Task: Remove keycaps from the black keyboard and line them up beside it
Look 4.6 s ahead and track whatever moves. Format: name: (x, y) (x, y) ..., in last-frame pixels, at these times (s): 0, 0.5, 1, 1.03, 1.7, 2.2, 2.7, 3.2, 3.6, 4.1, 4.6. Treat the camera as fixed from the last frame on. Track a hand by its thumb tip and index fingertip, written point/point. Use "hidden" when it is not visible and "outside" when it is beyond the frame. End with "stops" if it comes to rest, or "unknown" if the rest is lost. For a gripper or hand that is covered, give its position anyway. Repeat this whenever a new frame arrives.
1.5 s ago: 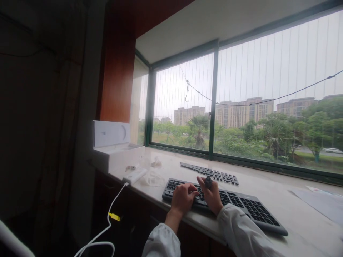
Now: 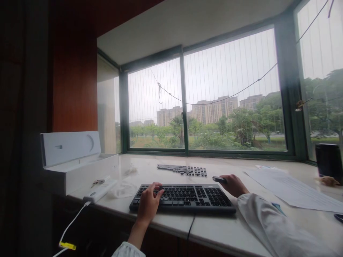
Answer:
dark gray handheld prying tool: (213, 179) (220, 180) (221, 180) (221, 180) (220, 180) (219, 180) (217, 179) (216, 180) (215, 181) (213, 180) (212, 181)
small black keycap: (160, 188) (158, 187) (161, 191) (160, 191) (162, 191) (167, 196) (168, 195) (171, 196) (171, 177) hidden hidden
left hand: (162, 190)/(162, 186) (161, 188)/(161, 185) (166, 191)/(162, 189) (166, 191)/(162, 189) (165, 191)/(164, 188) (169, 195)/(170, 193) (170, 197)/(171, 193) (171, 196)/(174, 196) (172, 178)/(171, 178) (171, 171)/(170, 173) (172, 170)/(171, 171)

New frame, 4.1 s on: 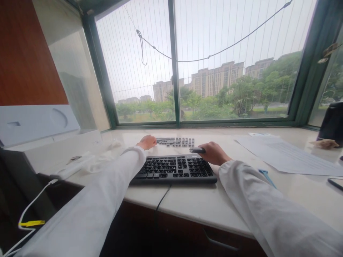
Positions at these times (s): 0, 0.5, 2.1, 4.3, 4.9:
dark gray handheld prying tool: (198, 150) (196, 151) (197, 151) (158, 137) (154, 146)
left hand: (155, 144)/(155, 145) (157, 143)/(157, 144) (155, 144)/(155, 143) (132, 173)/(141, 172) (133, 173)/(142, 170)
right hand: (199, 151)/(203, 156) (199, 151)/(201, 156) (199, 151)/(202, 156) (150, 138)/(152, 146) (145, 146)/(150, 152)

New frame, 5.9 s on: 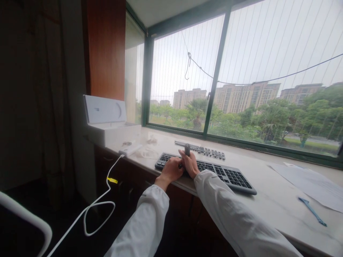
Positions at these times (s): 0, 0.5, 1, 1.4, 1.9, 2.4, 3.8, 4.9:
dark gray handheld prying tool: (190, 150) (186, 152) (192, 152) (179, 160) (199, 162) (194, 165) stops
left hand: (183, 166)/(185, 166) (184, 167)/(186, 167) (183, 162)/(183, 163) (176, 158)/(179, 159) (184, 162)/(184, 161) (188, 163)/(186, 163) (185, 163)/(186, 160) (184, 163)/(185, 161)

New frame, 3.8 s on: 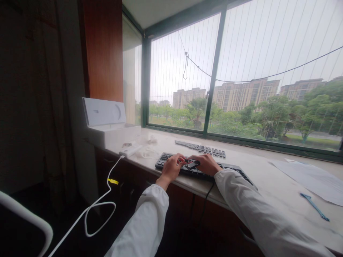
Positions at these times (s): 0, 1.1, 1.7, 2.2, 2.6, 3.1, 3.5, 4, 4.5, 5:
dark gray handheld prying tool: (193, 163) (194, 164) (194, 165) (194, 165) (193, 164) (193, 165) (194, 164) (202, 155) stops
small black keycap: (185, 161) (184, 160) (184, 161) (185, 163) (184, 161) (183, 160) (182, 161) (182, 150) (185, 145) hidden
left hand: (185, 163)/(186, 160) (185, 163)/(186, 160) (185, 163)/(185, 161) (186, 164)/(187, 161) (185, 164)/(186, 161) (184, 164)/(186, 161) (182, 163)/(184, 160) (182, 152)/(182, 150) (186, 147)/(185, 146) (187, 148)/(187, 146)
right hand: (193, 164)/(188, 161) (193, 164)/(187, 159) (195, 165)/(188, 159) (196, 164)/(189, 161) (196, 165)/(189, 162) (196, 165)/(188, 161) (197, 166)/(192, 163) (207, 158)/(208, 158) stops

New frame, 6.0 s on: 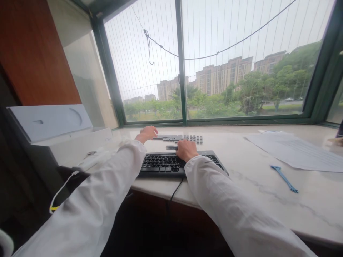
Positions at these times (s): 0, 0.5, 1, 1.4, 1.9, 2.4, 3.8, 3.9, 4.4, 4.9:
dark gray handheld prying tool: (173, 147) (174, 140) (166, 135) (159, 141) (154, 142) (143, 148) (140, 155) (140, 156) (142, 151) (146, 149)
left hand: (157, 137)/(157, 134) (143, 159)/(149, 159) (141, 166)/(149, 166) (142, 166)/(149, 165) (141, 166)/(149, 165) (148, 168)/(148, 165) (148, 168)/(148, 163) (148, 168)/(147, 163) (147, 167)/(147, 164) (138, 157)/(140, 157)
right hand: (179, 149)/(179, 148) (176, 143)/(177, 145) (156, 134)/(162, 143) (150, 139)/(155, 147) (145, 142)/(151, 149) (133, 153)/(144, 158) (128, 160)/(140, 166) (128, 160)/(141, 166) (128, 154)/(142, 161) (145, 151)/(146, 154)

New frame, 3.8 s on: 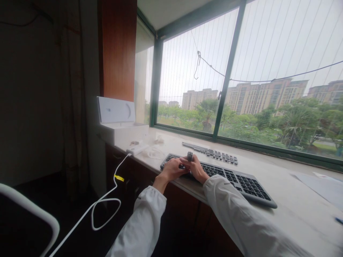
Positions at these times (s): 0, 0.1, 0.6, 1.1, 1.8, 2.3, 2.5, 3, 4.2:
dark gray handheld prying tool: (190, 157) (190, 158) (193, 154) (189, 153) (186, 158) (187, 156) (187, 156) (193, 155) (231, 159)
small black keycap: hidden hidden hidden (181, 159) (177, 157) (177, 156) (177, 156) (177, 157) (187, 149)
left hand: (189, 170)/(187, 165) (189, 170)/(186, 165) (189, 169)/(187, 167) (183, 158)/(183, 158) (178, 155)/(178, 154) (178, 156)/(178, 154) (179, 157)/(179, 154) (177, 157)/(178, 155) (188, 151)/(186, 149)
right hand: (180, 158)/(187, 166) (180, 158)/(187, 166) (182, 153)/(191, 162) (188, 155)/(188, 157) (185, 160)/(180, 153) (182, 157)/(181, 154) (182, 157)/(183, 155) (193, 155)/(196, 155) (236, 163)/(236, 164)

